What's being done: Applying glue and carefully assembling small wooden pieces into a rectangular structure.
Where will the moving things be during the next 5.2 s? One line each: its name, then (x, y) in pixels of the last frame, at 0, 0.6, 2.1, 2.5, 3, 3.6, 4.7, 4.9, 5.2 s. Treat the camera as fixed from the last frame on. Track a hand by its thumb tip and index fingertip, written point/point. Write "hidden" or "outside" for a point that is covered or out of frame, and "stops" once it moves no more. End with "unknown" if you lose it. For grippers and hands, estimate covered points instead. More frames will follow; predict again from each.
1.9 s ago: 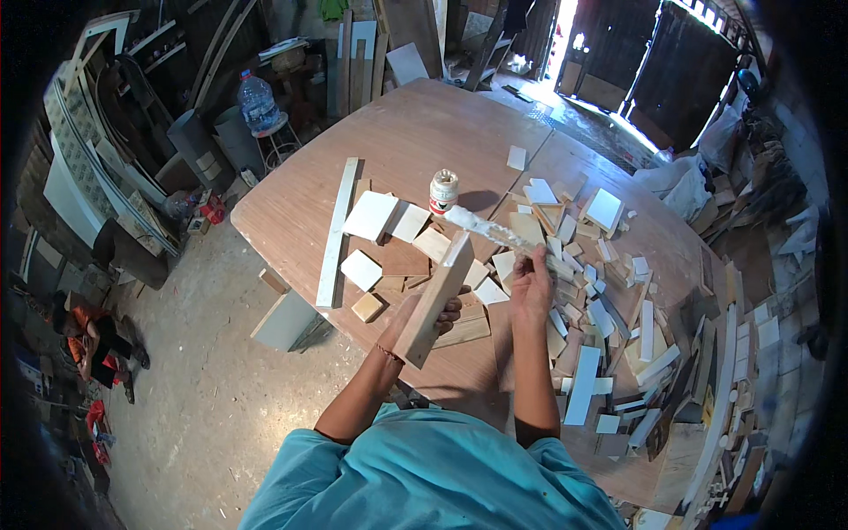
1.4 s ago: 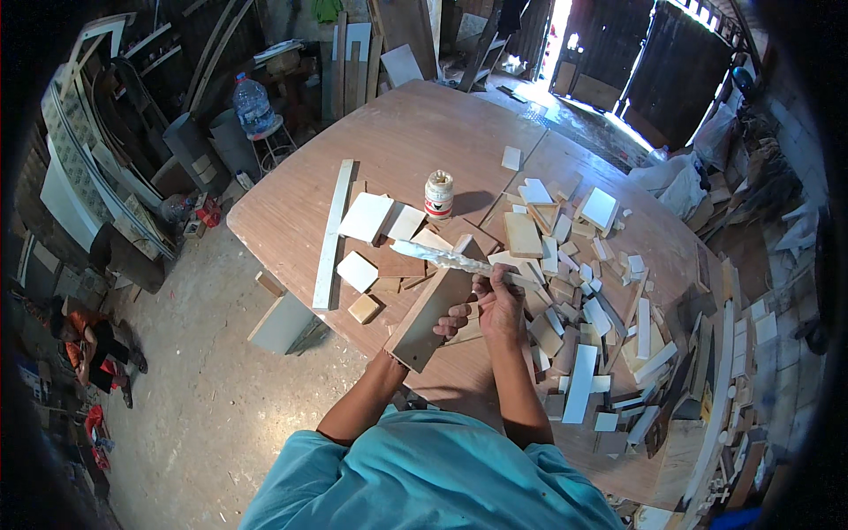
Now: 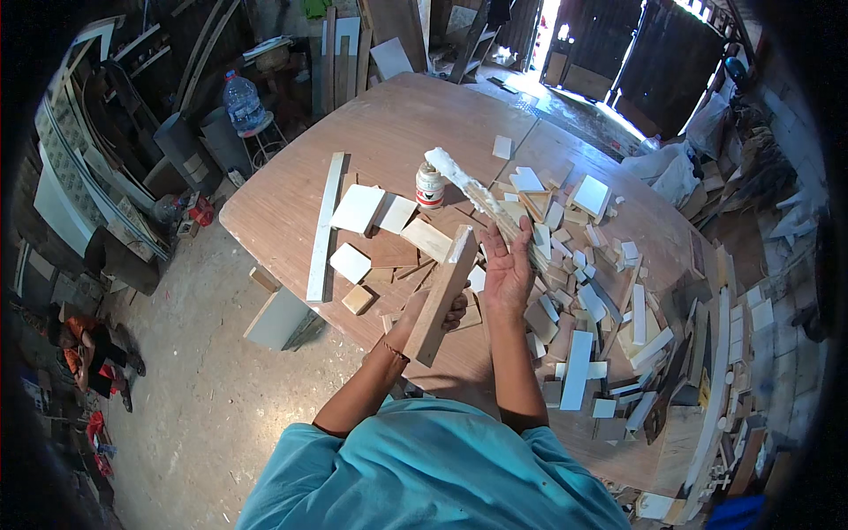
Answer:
wooden glue spreader stick: (486, 203) (452, 232) (458, 248) (443, 303) (491, 240) (515, 246) (515, 247) (516, 236) (519, 235)
left hand: (447, 284)/(472, 286) (445, 280)/(456, 292) (444, 281)/(469, 290) (435, 288)/(459, 297) (439, 284)/(454, 290) (434, 282)/(446, 292) stops
right hand: (525, 238)/(522, 219) (497, 248)/(491, 233) (515, 255)/(503, 241) (490, 297)/(475, 288) (533, 247)/(529, 237) (551, 245)/(544, 241) (548, 244)/(547, 242) (550, 236)/(549, 235) (555, 236)/(554, 236)

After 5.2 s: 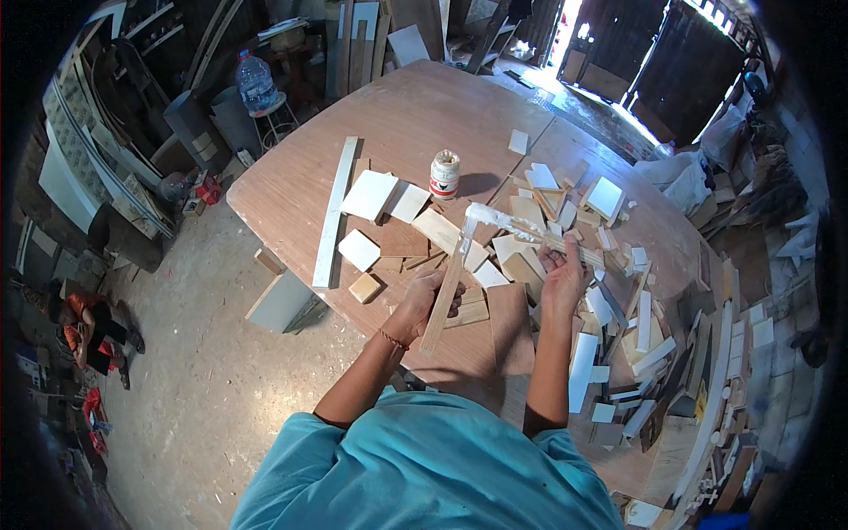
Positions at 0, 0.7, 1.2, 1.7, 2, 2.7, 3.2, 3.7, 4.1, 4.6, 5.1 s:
wooden glue spreader stick: (535, 235) (504, 287) (523, 239) (494, 280) (522, 236) (515, 237) (481, 287) (474, 277) (483, 268) (485, 259) (471, 264)
right hand: (572, 239)/(570, 237) (545, 275)/(545, 270) (553, 253)/(551, 245) (534, 291)/(534, 281) (551, 250)/(548, 243) (549, 250)/(546, 243) (523, 293)/(522, 286) (516, 281)/(514, 273) (523, 275)/(521, 269) (522, 268)/(522, 260) (510, 275)/(507, 266)

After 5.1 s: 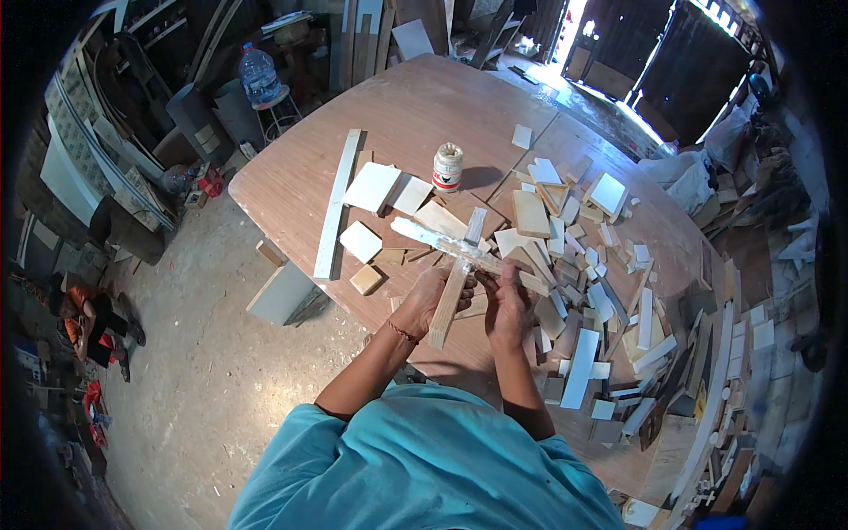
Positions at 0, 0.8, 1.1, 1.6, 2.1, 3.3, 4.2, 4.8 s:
wooden glue spreader stick: (472, 256) (480, 256) (499, 246) (482, 265) (466, 267) (479, 262) (512, 256) (499, 287)
rectangular plywood board: (457, 277) (457, 276) (457, 276) (451, 277) (449, 276) (443, 271) (437, 267) (437, 262)
left hand: (454, 266)/(469, 274) (456, 268)/(469, 278) (453, 267)/(469, 271) (447, 257)/(463, 270) (447, 259)/(462, 268) (441, 257)/(454, 267) (433, 257)/(450, 261) (431, 254)/(448, 254)
right hand: (511, 267)/(508, 258) (520, 274)/(516, 266) (532, 267)/(531, 258) (522, 282)/(519, 272) (503, 289)/(501, 281) (498, 289)/(503, 287) (557, 263)/(557, 257) (543, 277)/(545, 277)

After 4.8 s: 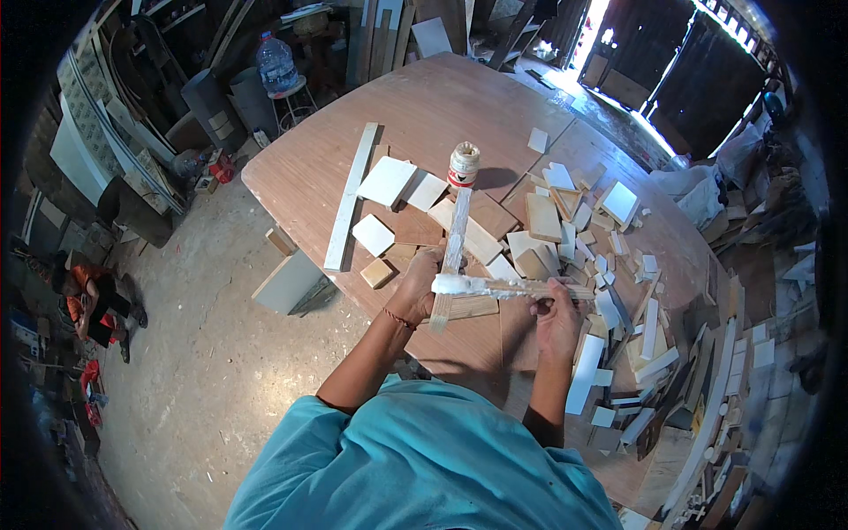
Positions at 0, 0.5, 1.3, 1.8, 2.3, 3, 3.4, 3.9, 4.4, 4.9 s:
wooden glue spreader stick: (513, 288) (510, 278) (511, 270) (510, 320) (512, 248) (473, 284) (498, 240) (470, 291) (485, 261) (475, 294)
left hand: (446, 250)/(463, 251) (443, 244)/(461, 254) (446, 249)/(462, 255) (440, 251)/(456, 256) (459, 255)/(476, 262) (448, 251)/(468, 256) (457, 258)/(473, 266) (448, 254)/(465, 259) stops
right hand: (557, 280)/(558, 280) (553, 274)/(553, 273) (547, 294)/(549, 288) (550, 339)/(555, 330) (548, 269)/(549, 259) (528, 300)/(528, 293) (535, 255)/(534, 250) (521, 306)/(524, 296) (532, 277)/(534, 267) (537, 304)/(535, 295)

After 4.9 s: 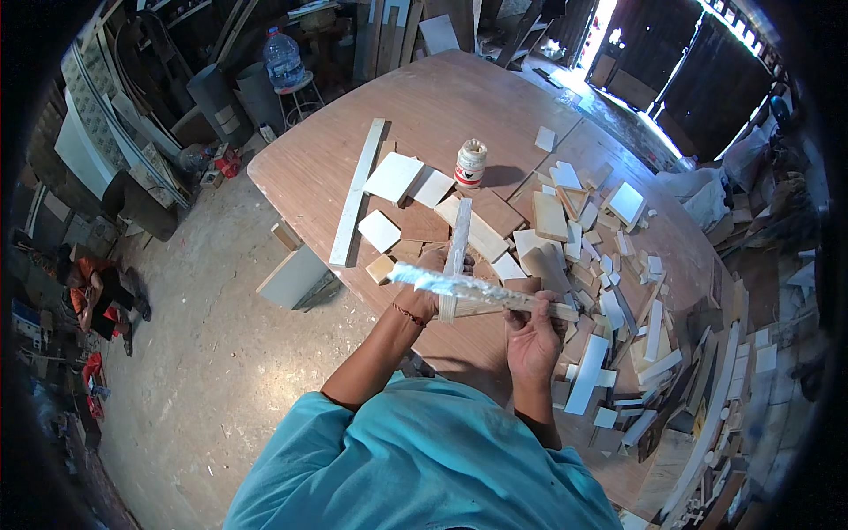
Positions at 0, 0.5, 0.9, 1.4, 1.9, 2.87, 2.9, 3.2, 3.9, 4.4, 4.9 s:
wooden glue spreader stick: (482, 291) (483, 271) (494, 265) (470, 304) (502, 233) (508, 140) (504, 139) (495, 124) (479, 130) stops
rectangular plywood board: (456, 258) (454, 261) (460, 267) (454, 261) (464, 263) (443, 231) (442, 231) (440, 222) (448, 219) (441, 266) (448, 289)
left hand: (451, 247)/(470, 254) (448, 248)/(463, 253) (448, 239)/(452, 247) (443, 237)/(452, 252) (457, 248)/(473, 253) (441, 218)/(447, 218) (442, 218)/(445, 215) (440, 215)/(420, 206) (432, 232)/(428, 216) (406, 248)/(407, 236) (395, 308)/(398, 293)
right hand: (543, 303)/(542, 294) (537, 288)/(533, 278) (550, 279)/(544, 268) (533, 300)/(525, 288) (544, 250)/(542, 242) (511, 137)/(515, 140) (508, 134)/(513, 139) (498, 112)/(508, 120) (463, 182)/(469, 162) (474, 266)/(468, 256) (476, 285)/(472, 275)

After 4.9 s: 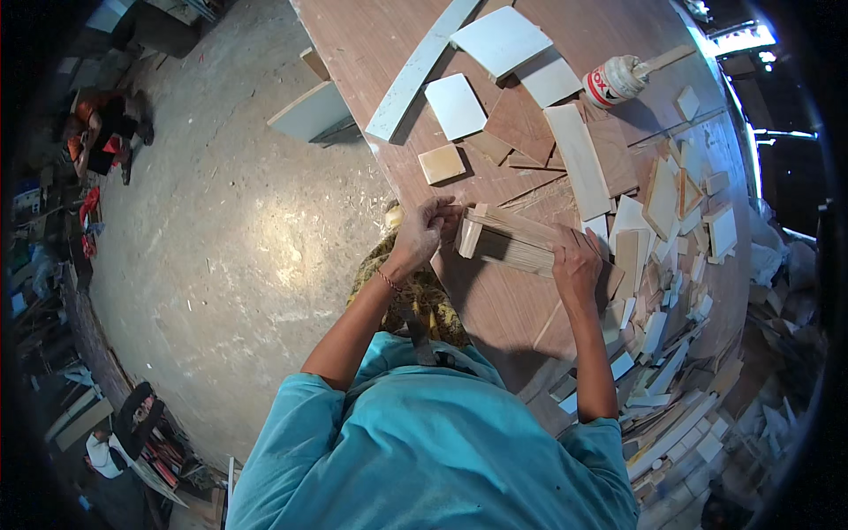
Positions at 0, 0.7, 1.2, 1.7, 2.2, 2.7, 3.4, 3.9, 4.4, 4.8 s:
left hand: (441, 221)/(452, 199) (447, 221)/(457, 200) (452, 206)/(455, 196) (475, 201)/(464, 192) (471, 200)/(465, 196) (471, 198)/(470, 200) (480, 196)/(470, 197) stops
right hand: (557, 244)/(558, 227) (548, 243)/(548, 224) (567, 240)/(577, 211) (578, 239)/(570, 243) (570, 238)/(571, 248) (571, 235)/(574, 228) (571, 231)/(574, 224) (529, 232)/(539, 211) (528, 227)/(541, 215) (527, 224)/(540, 210)

